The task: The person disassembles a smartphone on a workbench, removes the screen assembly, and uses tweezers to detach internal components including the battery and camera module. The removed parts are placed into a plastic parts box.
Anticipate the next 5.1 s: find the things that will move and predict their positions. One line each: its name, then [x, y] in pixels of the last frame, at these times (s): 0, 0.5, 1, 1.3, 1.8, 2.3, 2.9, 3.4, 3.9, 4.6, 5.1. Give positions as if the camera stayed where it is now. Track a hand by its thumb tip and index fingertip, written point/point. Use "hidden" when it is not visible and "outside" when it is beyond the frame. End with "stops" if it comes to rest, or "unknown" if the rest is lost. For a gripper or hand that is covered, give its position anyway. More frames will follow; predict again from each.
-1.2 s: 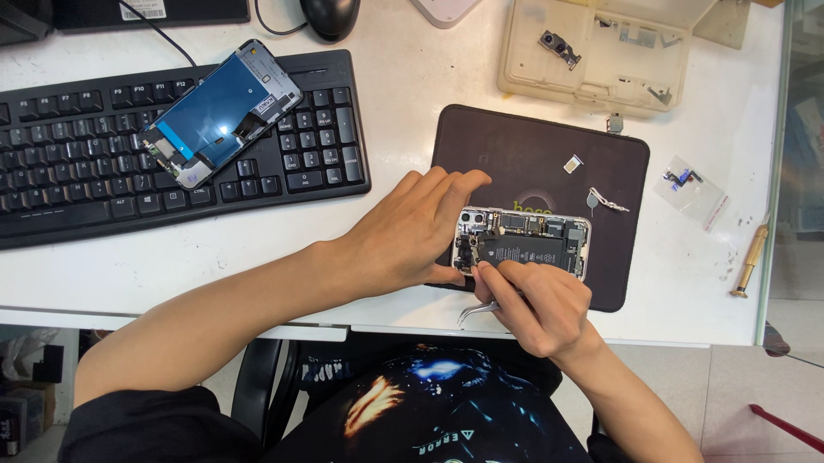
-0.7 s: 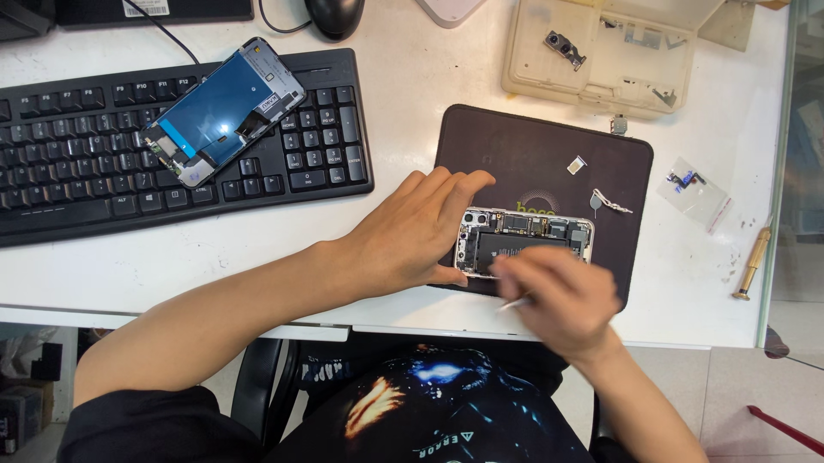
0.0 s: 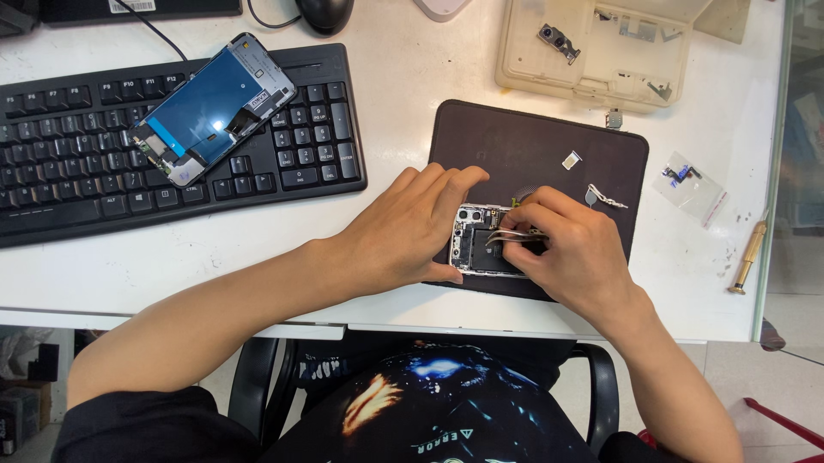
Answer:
curved metal tweezers: [514, 235] [511, 240] [510, 245] [510, 246] [513, 244] [548, 243] [525, 248] [538, 240] [573, 229] [589, 223] [584, 223]
small phone component with black flex cable: [458, 243] [458, 243] [458, 243] [458, 243] [458, 243] [458, 243] [458, 243] [458, 243] [477, 240] stops
left hand: [462, 285]/[482, 174] [462, 287]/[481, 175] [463, 285]/[482, 173] [462, 287]/[483, 175] [461, 286]/[483, 173] [459, 287]/[482, 176] [458, 288]/[481, 176] [458, 286]/[476, 200] [461, 266]/[469, 219] [462, 265]/[462, 230] [467, 275]/[468, 237]
right hand: [507, 239]/[511, 226] [502, 243]/[510, 227] [503, 247]/[508, 226] [504, 252]/[507, 229] [508, 254]/[509, 229] [520, 232]/[521, 217] [497, 244]/[506, 231] [504, 237]/[509, 220] [539, 217]/[541, 205] [559, 211]/[563, 202] [556, 213]/[562, 202]

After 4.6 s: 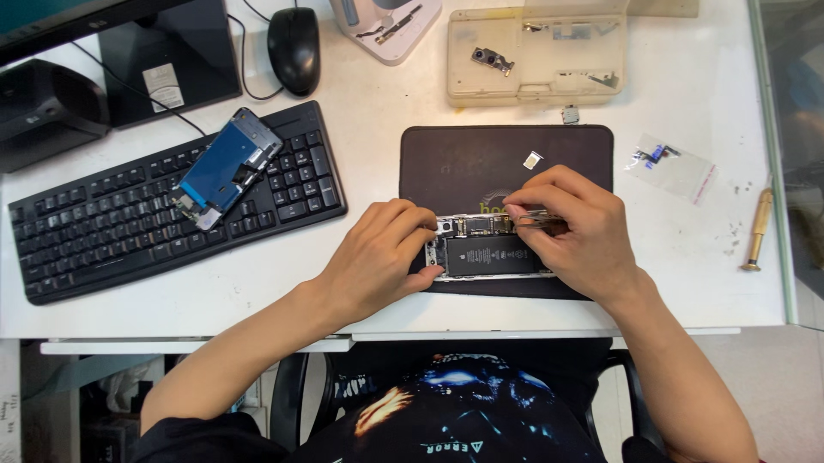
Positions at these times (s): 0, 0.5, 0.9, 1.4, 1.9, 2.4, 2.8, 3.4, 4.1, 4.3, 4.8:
curved metal tweezers: [539, 219] [536, 219] [530, 223] [538, 227] [546, 220] [511, 216] [487, 219] [485, 224] [487, 231] [515, 228] [528, 232]
small phone component with black flex cable: [434, 250] [432, 252] [456, 115] [466, 35] [463, 53] [463, 53] [463, 53] [463, 53] [463, 53] [463, 53] hidden
left hand: [435, 274]/[428, 242] [436, 282]/[429, 246] [454, 144]/[436, 104] [462, 65]/[454, 24] [457, 90]/[458, 17] [432, 301]/[436, 211] [429, 294]/[436, 216] [432, 293]/[442, 225] [431, 296]/[441, 233] stops
right hand: [509, 212]/[510, 202] [508, 214]/[511, 203] [508, 215]/[510, 206] [515, 222]/[518, 212] [523, 213]/[524, 199] [499, 220]/[497, 203] [484, 228]/[481, 208] [500, 235]/[480, 208] [496, 243]/[489, 218] [520, 235]/[520, 216] [533, 239]/[538, 219]

